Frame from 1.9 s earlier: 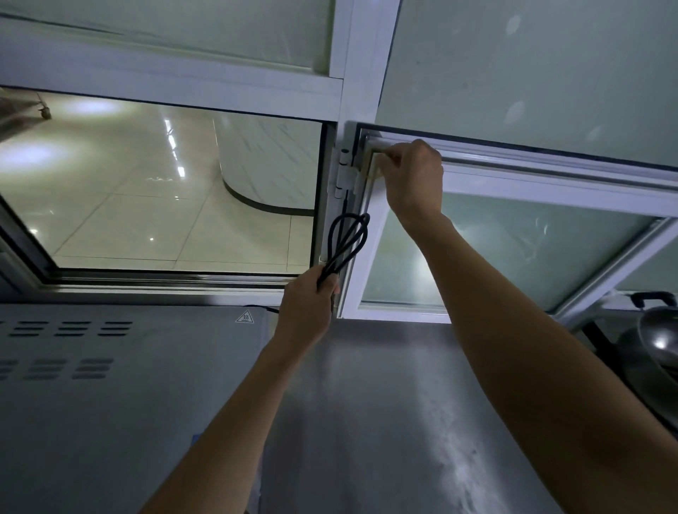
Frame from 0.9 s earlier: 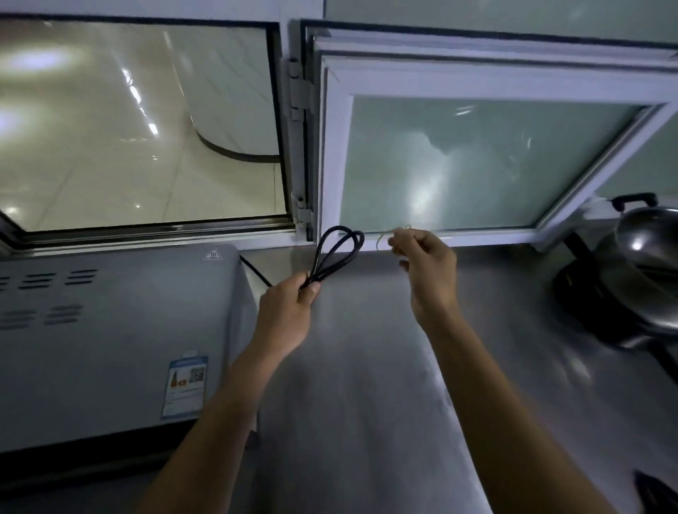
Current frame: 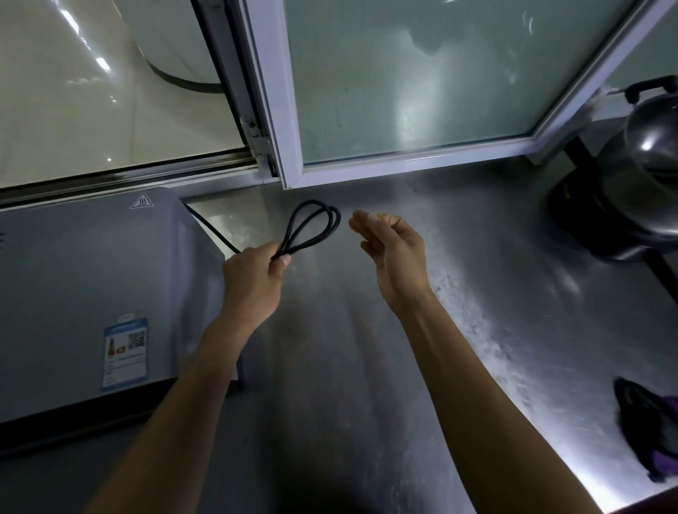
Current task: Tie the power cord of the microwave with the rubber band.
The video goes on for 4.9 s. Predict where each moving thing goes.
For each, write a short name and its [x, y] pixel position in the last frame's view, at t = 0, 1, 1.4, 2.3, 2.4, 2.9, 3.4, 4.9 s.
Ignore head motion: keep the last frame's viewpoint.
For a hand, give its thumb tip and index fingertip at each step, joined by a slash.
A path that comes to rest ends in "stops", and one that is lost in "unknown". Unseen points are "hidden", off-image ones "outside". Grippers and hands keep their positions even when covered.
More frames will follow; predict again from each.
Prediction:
yellow rubber band: hidden [354, 239] [330, 226] [318, 231] [315, 230] [309, 232] [320, 233] [324, 226]
left hand: [283, 251]/[283, 261] [285, 255]/[285, 264] [288, 255]/[293, 260] [291, 247]/[298, 253] [289, 247]/[296, 253] [284, 244]/[290, 259] [294, 244]/[296, 258] [297, 244]/[304, 252]
right hand: [369, 223]/[368, 229] [344, 249]/[357, 212] [322, 239]/[339, 211] [329, 238]/[329, 238] [332, 236]/[326, 241] [322, 264]/[306, 271] [328, 264]/[313, 265] [335, 219]/[322, 195]

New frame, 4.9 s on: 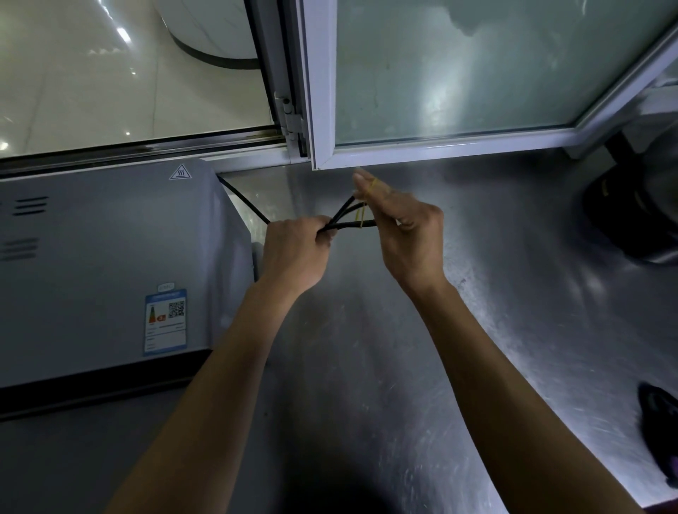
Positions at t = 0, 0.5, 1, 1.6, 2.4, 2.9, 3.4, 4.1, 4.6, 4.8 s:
black power cord: [333, 223] [330, 227] [333, 247] [335, 250] [335, 247] [338, 255] [343, 259] [342, 249] [341, 254] [341, 257]
yellow rubber band: [363, 208] [362, 208] [344, 230] [341, 226] [343, 225] [349, 243] stops
left hand: [331, 225]/[337, 233] [327, 231]/[331, 235] [326, 248]/[330, 245] [326, 251]/[330, 246] [327, 247]/[327, 251] [324, 256]/[329, 254] [333, 260]/[339, 250] [330, 248]/[338, 246] [326, 254]/[335, 250] [326, 253]/[337, 251]
right hand: [375, 201]/[365, 175] [345, 219]/[370, 182] [334, 226]/[338, 202] [324, 219]/[327, 201] [339, 204]/[351, 186] [364, 196]/[378, 204] [338, 213]/[367, 223] [350, 243]/[348, 247] [350, 236]/[347, 240] [349, 226]/[350, 240]

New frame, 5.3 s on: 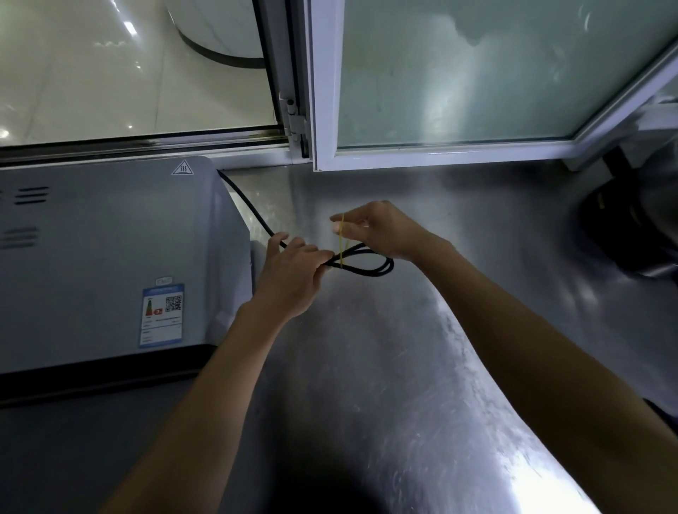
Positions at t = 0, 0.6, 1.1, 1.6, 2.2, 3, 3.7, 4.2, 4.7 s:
black power cord: [336, 261] [328, 241] [322, 236] [329, 237] [335, 259] [336, 261] [338, 248] stops
yellow rubber band: [341, 241] [333, 250] [348, 244] [340, 237] [348, 264] [347, 260] [345, 250] [349, 240] [345, 246]
left hand: [327, 259]/[332, 257] [313, 251]/[323, 261] [316, 239]/[322, 249] [320, 243]/[328, 240] [320, 263]/[332, 256] [323, 263]/[330, 257] [323, 253]/[329, 246] [327, 245]/[336, 239] [325, 251]/[334, 243]
right hand: [332, 225]/[332, 222] [318, 261]/[330, 223] [363, 249]/[372, 241] [382, 232]/[356, 243] [376, 235]/[368, 244] [344, 240]/[346, 252] [349, 243]/[351, 232] [348, 248]/[358, 232] [350, 248]/[354, 236]

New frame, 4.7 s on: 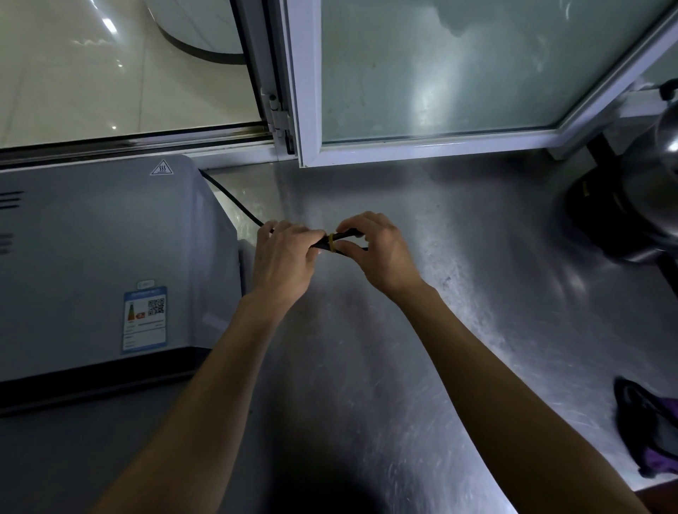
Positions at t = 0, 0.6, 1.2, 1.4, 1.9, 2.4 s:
black power cord: [325, 241] [325, 238] [310, 227] [306, 221] [286, 231] [284, 228]
yellow rubber band: [332, 242] [330, 239] [313, 229] [308, 223] [289, 235] [283, 231]
left hand: [313, 248]/[321, 239] [311, 243]/[318, 236] [295, 238]/[305, 220] [291, 253]/[299, 233] [281, 252]/[284, 239] [283, 256]/[283, 255]
right hand: [337, 244]/[341, 231] [336, 237]/[341, 222] [335, 247]/[334, 234] [326, 250]/[327, 237] [310, 266]/[308, 252] [316, 263]/[314, 254]

